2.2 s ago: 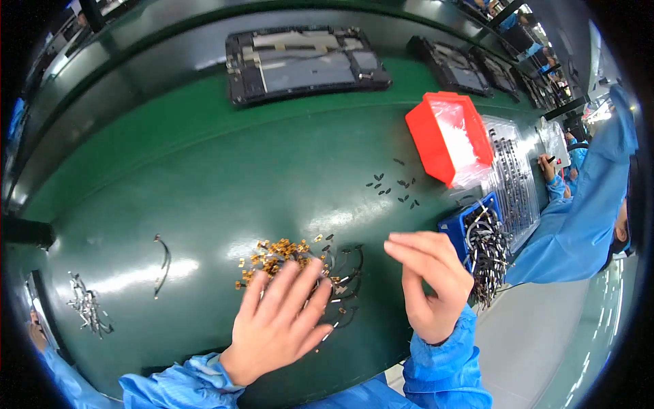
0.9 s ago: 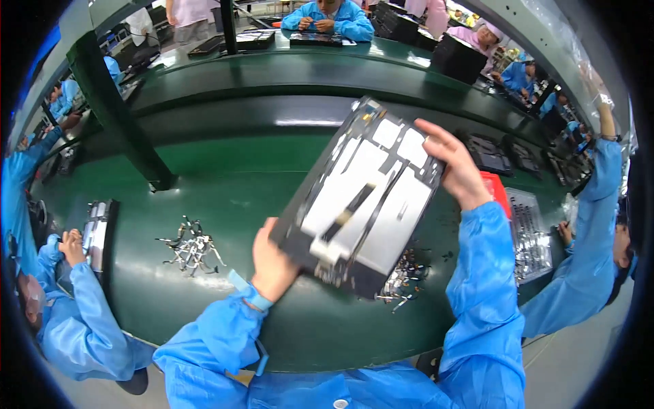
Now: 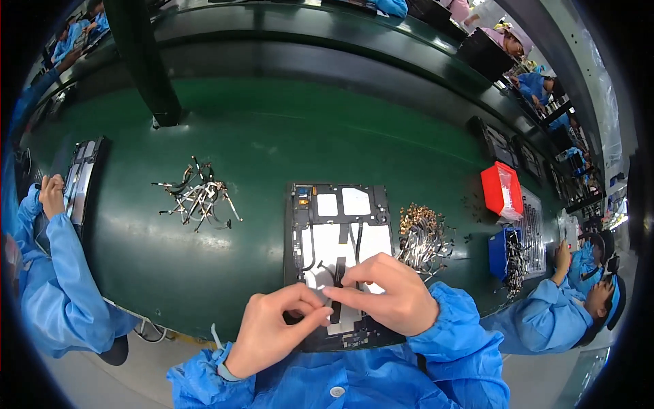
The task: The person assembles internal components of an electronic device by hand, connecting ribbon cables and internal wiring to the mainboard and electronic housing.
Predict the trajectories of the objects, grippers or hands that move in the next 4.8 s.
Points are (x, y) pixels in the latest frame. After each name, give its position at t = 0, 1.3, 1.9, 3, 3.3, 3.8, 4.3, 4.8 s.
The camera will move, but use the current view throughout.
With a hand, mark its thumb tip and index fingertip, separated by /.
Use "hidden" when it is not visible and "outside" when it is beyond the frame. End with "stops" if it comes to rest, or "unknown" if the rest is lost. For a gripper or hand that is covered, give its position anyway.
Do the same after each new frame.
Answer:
open black tablet housing: (340, 264) (340, 264) (340, 264) (340, 264) (340, 264) (340, 264) (344, 252) (369, 111)
thin curved black ribbon cable: (324, 289) (319, 267) (313, 271) (317, 262) (315, 261) (314, 259) (319, 241) hidden
left hand: (326, 311)/(319, 311) (290, 300)/(296, 286) (297, 312)/(292, 293) (345, 320)/(310, 309) (345, 321)/(308, 308) (340, 335)/(311, 305) (306, 320)/(290, 284) (250, 257)/(241, 232)
right hand: (354, 299)/(330, 291) (317, 273)/(315, 253) (317, 267)/(313, 251) (320, 238)/(323, 233) (319, 236)/(321, 229) (339, 263)/(331, 230) (400, 306)/(423, 264) (419, 127)/(425, 109)

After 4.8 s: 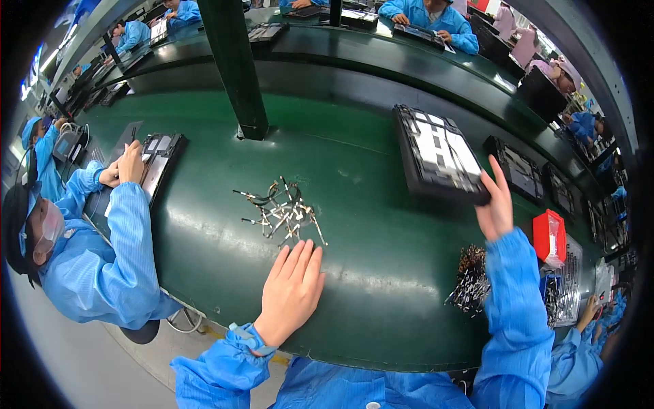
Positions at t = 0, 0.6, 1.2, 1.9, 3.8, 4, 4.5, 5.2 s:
open black tablet housing: (441, 153) (401, 104) stops
open black tablet housing: (515, 169) (515, 169) (515, 169) (515, 169) (485, 152) (420, 234) (407, 287) (407, 287)
thin curved black ribbon cable: hidden (304, 232) (395, 244) (450, 297) (488, 158) (446, 294) (413, 361) (379, 306)
left hand: (321, 275)/(317, 251) (300, 245)/(300, 231) (387, 233)/(387, 207) (440, 316)/(449, 302) (488, 167)/(491, 174) (441, 331)/(448, 329) (401, 378)/(409, 370) (358, 335)/(360, 318)
right hand: (484, 173)/(489, 156) (417, 157)/(410, 136) (400, 250)/(394, 241) (456, 314)/(463, 298) (515, 163)/(518, 146) (462, 193)/(449, 159) (446, 356)/(427, 345) (387, 305)/(380, 296)

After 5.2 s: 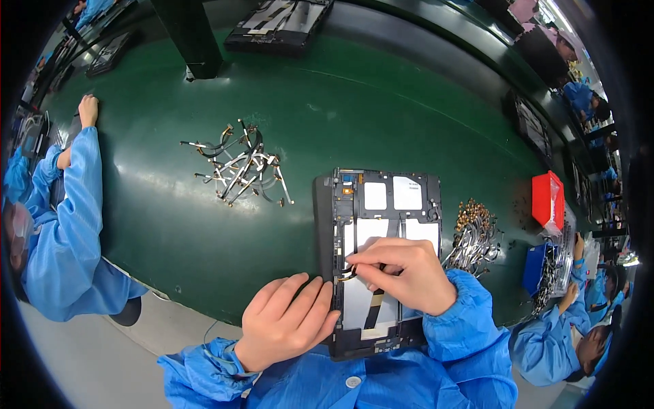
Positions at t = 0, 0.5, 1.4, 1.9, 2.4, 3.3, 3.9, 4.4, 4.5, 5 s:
open black tablet housing: (384, 261) (384, 261) (384, 261) (384, 261) (384, 261) (384, 261) (384, 261) (384, 261) (383, 263) (409, 262)
thin curved black ribbon cable: (349, 272) (352, 276) hidden hidden (345, 258) (346, 255) (345, 250) (343, 249) (341, 245) (350, 234)
left hand: (325, 307)/(326, 288) (321, 295)/(328, 284) (322, 310)/(321, 288) (337, 318)/(335, 292) (356, 317)/(333, 296) (360, 320)/(331, 299) (360, 315)/(331, 294) (345, 319)/(340, 290) (339, 319)/(335, 288) (334, 285)/(306, 226)
right hand: (360, 271)/(351, 259) (360, 272)/(349, 261) (311, 264)/(307, 258) (334, 252)/(330, 241) (353, 256)/(346, 248) (346, 237)/(347, 228) (355, 254)/(355, 228) (395, 262)/(411, 224) (398, 263)/(424, 222) (429, 257)/(453, 204)

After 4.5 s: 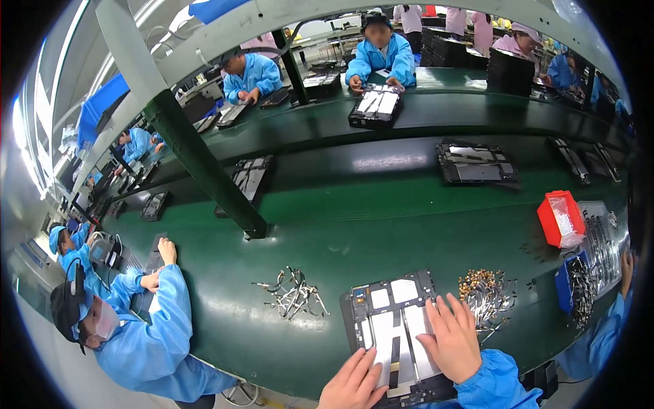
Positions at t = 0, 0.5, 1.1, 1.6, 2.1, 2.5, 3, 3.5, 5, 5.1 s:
open black tablet housing: (396, 337) (404, 324) (426, 192) (381, 167) (324, 174) stops
thin curved black ribbon cable: hidden hidden hidden hidden hidden hidden (474, 295) (462, 305) (475, 329) (472, 332)
left hand: (382, 387)/(373, 363) (370, 360)/(344, 325) (324, 289)/(326, 280) (302, 282)/(305, 276) (278, 270)/(279, 262) (298, 259)/(308, 244) (461, 329)/(469, 323) (466, 341)/(469, 331) (464, 349)/(478, 332) (458, 351)/(472, 335)
right hand: (422, 338)/(432, 302) (439, 326)/(447, 282) (449, 182)/(449, 164) (387, 158)/(396, 144) (299, 288)/(302, 274) (327, 292)/(324, 290) (468, 305)/(452, 305) (474, 336)/(476, 321) (484, 342)/(488, 331) (482, 344)/(487, 335)

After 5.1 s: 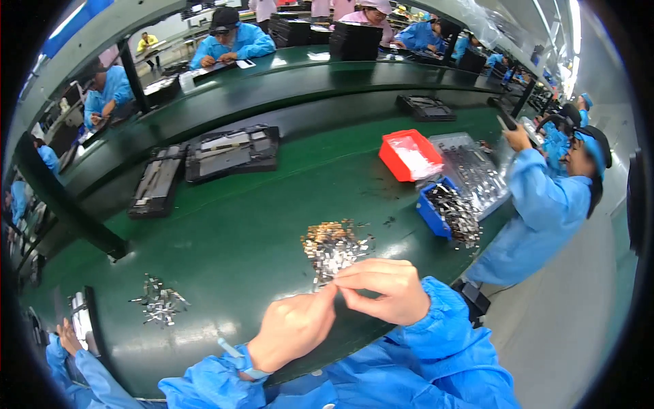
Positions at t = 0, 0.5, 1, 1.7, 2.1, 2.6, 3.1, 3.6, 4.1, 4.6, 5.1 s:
open black tablet housing: (232, 152) (232, 152) (227, 155) (236, 228) (252, 286) (255, 297) stops
thin curved black ribbon cable: (329, 283) hidden hidden (171, 222) (198, 316) (272, 350) (276, 311) (244, 315) (244, 317) (241, 314) (247, 311)
left hand: (328, 305)/(332, 286) (190, 186)/(198, 182) (198, 161)/(202, 163) (154, 255)/(159, 266) (209, 342)/(216, 343) (276, 367)/(282, 368) (257, 361)/(250, 353) (262, 354)/(237, 332) (239, 351)/(239, 332) (232, 347)/(236, 335) (259, 347)/(259, 341)
right hand: (345, 291)/(343, 281) (420, 160)/(427, 157) (265, 148)/(273, 133) (253, 174)/(229, 153) (253, 225)/(233, 205) (299, 341)/(287, 303) (280, 325)/(262, 316) (243, 318)/(243, 308) (242, 315)/(235, 302) (243, 318)/(233, 304) (244, 305)/(242, 296)

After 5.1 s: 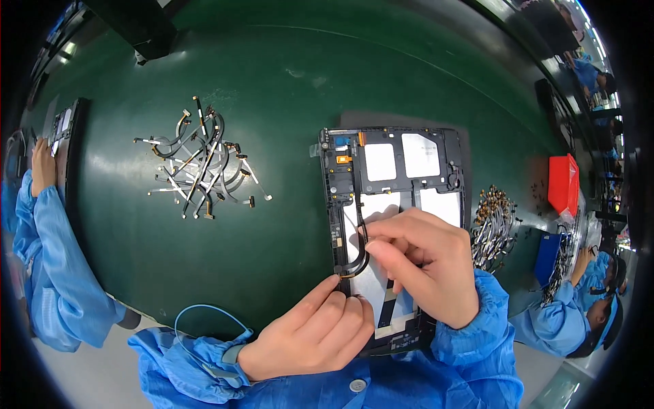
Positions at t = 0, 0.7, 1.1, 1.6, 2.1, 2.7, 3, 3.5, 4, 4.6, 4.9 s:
open black tablet housing: (393, 235) (393, 235) (393, 235) (393, 235) (389, 236) (446, 216) (489, 142) (416, 10) (426, 2) stops
thin curved black ribbon cable: (363, 256) (360, 242) (359, 243) (356, 245) (354, 248) (399, 221) hidden hidden hidden hidden hidden
thin curved black ribbon cable: hidden hidden hidden hidden hidden hidden hidden hidden (251, 185) (305, 175) (430, 255)
left hand: (350, 316)/(355, 307) (380, 311)/(354, 283) (381, 313)/(352, 282) (388, 318)/(359, 280) (331, 325)/(316, 282) (364, 319)/(354, 249) (238, 223)/(231, 195) (240, 203)/(241, 198) (253, 201)/(252, 186) (300, 180)/(292, 172) (444, 242)/(452, 220)
right hand: (371, 250)/(373, 232) (371, 233)/(372, 210) (366, 226)/(370, 217) (378, 254)/(366, 221) (450, 265)/(470, 221) (497, 266)/(534, 195) (539, 163)/(546, 117) (444, 16)/(461, 9) (535, 257)/(534, 239) (439, 310)/(440, 290) (437, 242)/(432, 227)

